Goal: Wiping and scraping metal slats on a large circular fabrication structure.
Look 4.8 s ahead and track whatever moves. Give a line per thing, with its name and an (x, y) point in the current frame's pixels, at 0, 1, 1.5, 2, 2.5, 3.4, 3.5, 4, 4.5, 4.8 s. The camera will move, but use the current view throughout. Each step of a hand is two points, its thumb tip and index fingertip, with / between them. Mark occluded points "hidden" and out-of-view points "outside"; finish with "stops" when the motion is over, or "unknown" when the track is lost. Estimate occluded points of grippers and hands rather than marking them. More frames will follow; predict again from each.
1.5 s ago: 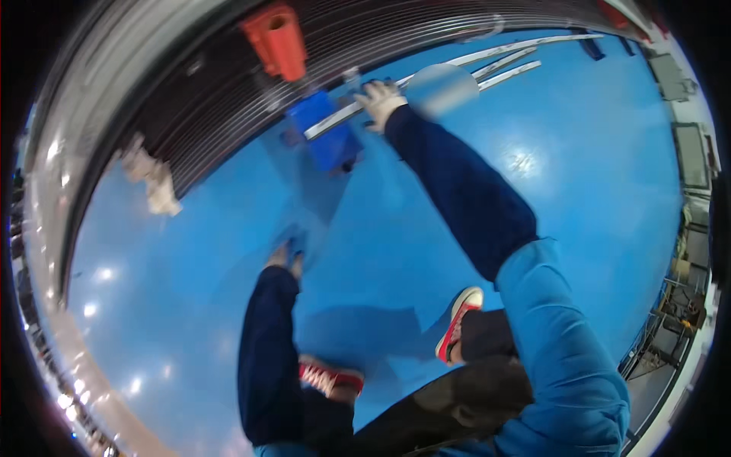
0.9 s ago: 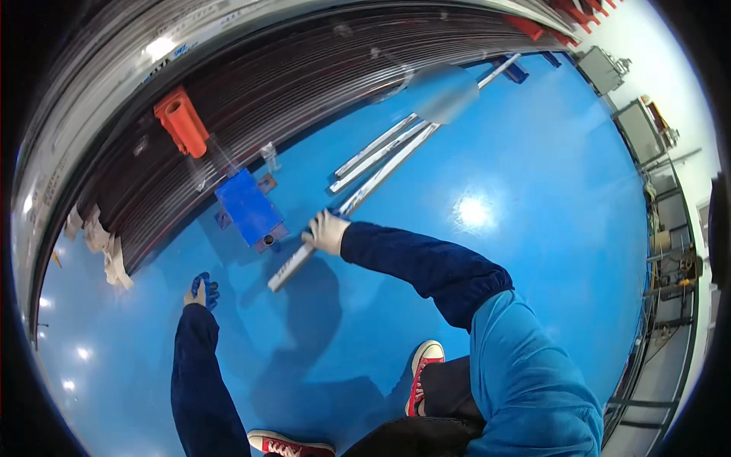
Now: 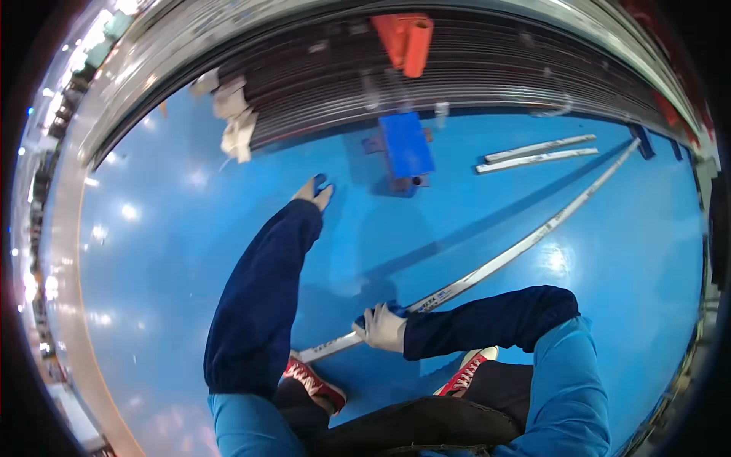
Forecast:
long white metal bar: (508, 255) (538, 179) (550, 207) (547, 156) (523, 162) stops
left hand: (330, 188)/(322, 180) (326, 280)/(319, 259) (310, 272)/(304, 242) (402, 208)/(400, 176) (282, 116)/(258, 114) (208, 114)/(206, 132) (213, 110)/(210, 128) (225, 134)/(217, 127) (204, 129)/(207, 132) (202, 138)/(209, 141)
right hand: (367, 324)/(362, 319) (422, 228)/(422, 216) (438, 231)/(438, 227) (509, 166)/(505, 155) (488, 189)/(485, 156) (392, 159)/(418, 137) (396, 160)/(426, 144) (399, 161)/(428, 150) (396, 155)/(424, 143) (399, 154)/(428, 142)

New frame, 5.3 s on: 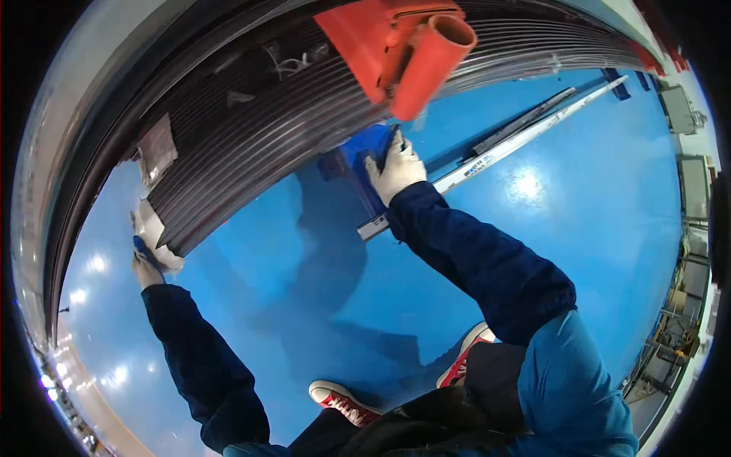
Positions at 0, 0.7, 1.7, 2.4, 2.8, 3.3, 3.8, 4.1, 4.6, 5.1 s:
taped bundle of dark metal slats: (348, 97) (464, 80) (448, 106) (443, 110) (476, 167) (402, 160) (345, 181) (361, 175) (370, 191) (350, 195)
left hand: (128, 257)/(137, 247) (189, 225)/(164, 196) (193, 302)/(164, 275) (178, 300)/(172, 288) (224, 350)/(196, 326) (182, 309)/(192, 289) (203, 311)/(188, 297) (227, 321)/(184, 296) (198, 319)/(177, 300) (205, 305)/(188, 294)
right hand: (371, 160)/(400, 134) (354, 155)/(383, 129) (372, 136)/(382, 98) (362, 134)/(376, 114) (413, 201)/(420, 178) (403, 166)/(399, 131) (396, 223)/(377, 196) (409, 230)/(392, 210) (389, 297)/(370, 294) (393, 300)/(374, 293)

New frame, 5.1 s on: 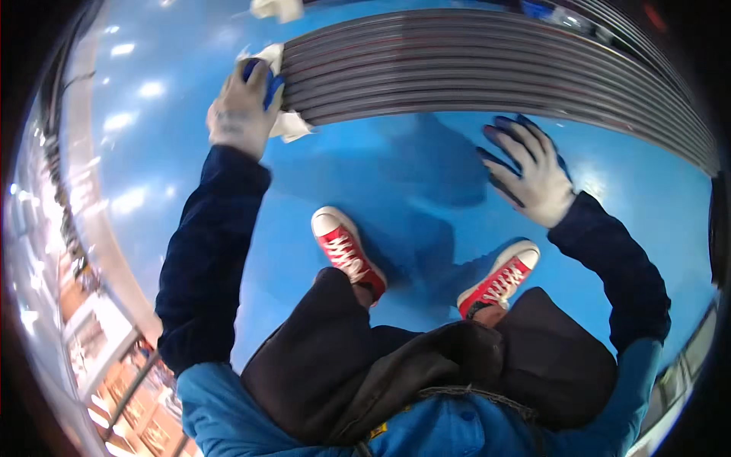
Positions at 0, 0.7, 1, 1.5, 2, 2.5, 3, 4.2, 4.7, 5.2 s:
taped bundle of dark metal slats: (491, 63) (448, 60) (459, 59) (483, 59) (454, 57) (532, 72) (532, 19) outside (584, 15) outside
left hand: (273, 89)/(258, 70) (261, 104)/(239, 112) (262, 102)/(241, 109) (269, 130)/(256, 126) (262, 132)/(256, 129) (265, 127)/(262, 107) (219, 65)/(231, 52) (220, 34)/(230, 29) (251, 52)/(239, 19) (242, 21)/outside
right hand: (500, 180)/(491, 157) (493, 171)/(482, 151) (492, 173)/(481, 151) (475, 196)/(461, 169) (486, 184)/(474, 155) (482, 159)/(479, 127) (493, 98)/(493, 63) (528, 75)/(530, 45) (539, 4)/outside (532, 1)/outside

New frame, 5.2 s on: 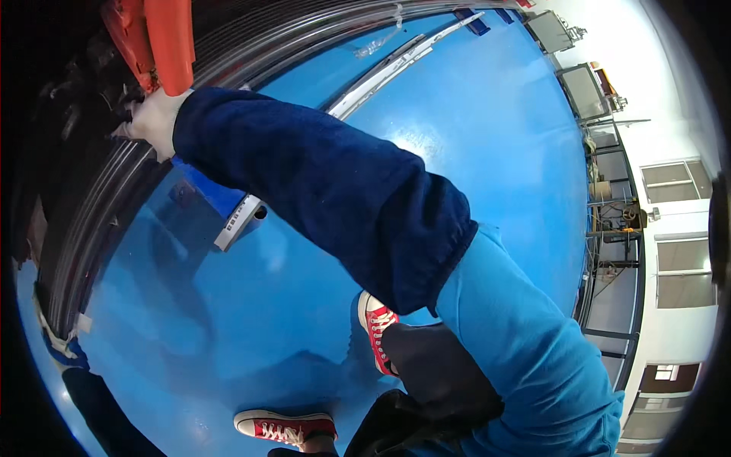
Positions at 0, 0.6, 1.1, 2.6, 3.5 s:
taped bundle of dark metal slats: (137, 154) (149, 145) (173, 108) (121, 148) (286, 41)
left hand: (72, 333)/(48, 316) (82, 315)/(59, 305) (88, 331)/(66, 320) unknown
right hand: (166, 158)/(129, 138) (182, 154)/(163, 120) (198, 218)/(184, 184) (170, 73)/(182, 52) outside

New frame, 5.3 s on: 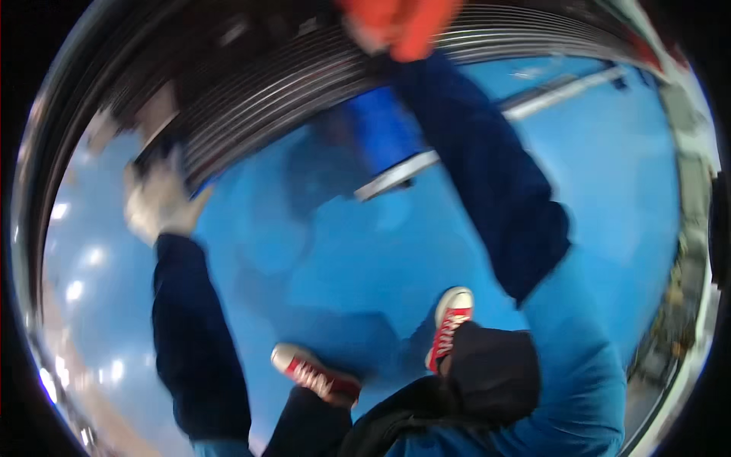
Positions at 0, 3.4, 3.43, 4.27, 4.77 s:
long white metal bar: (531, 105) (531, 105) (531, 105) (531, 105) (511, 90)
taped bundle of dark metal slats: (354, 66) (304, 81) (305, 80) (483, 50) (496, 44)
left hand: (203, 184)/(167, 154) (156, 228)/(157, 236) (156, 229)/(155, 238) (206, 184)/(188, 134) (194, 172)/(180, 134)
right hand: (271, 43)/(282, 31) (367, 17)/(373, 12) (368, 17)/(374, 12) (411, 129)/(408, 89) (431, 137)/(419, 113)

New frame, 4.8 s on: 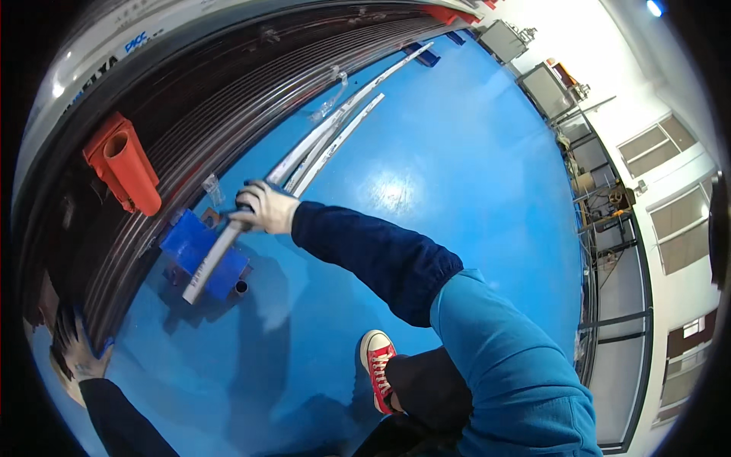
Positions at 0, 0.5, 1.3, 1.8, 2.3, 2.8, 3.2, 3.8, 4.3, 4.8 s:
long white metal bar: (314, 137) (280, 139) (366, 85) stops
left hand: (98, 342)/(71, 311) (122, 340)/(99, 314) unknown
right hand: (253, 228)/(231, 213) (240, 233)/(223, 205) (100, 200)/(119, 142) (103, 220)/(119, 170) (588, 314)/(578, 313) (608, 396)/(599, 402) (591, 281)/(586, 287) (589, 258)/(585, 263) (572, 143)/(572, 149) (564, 136)/(567, 143)

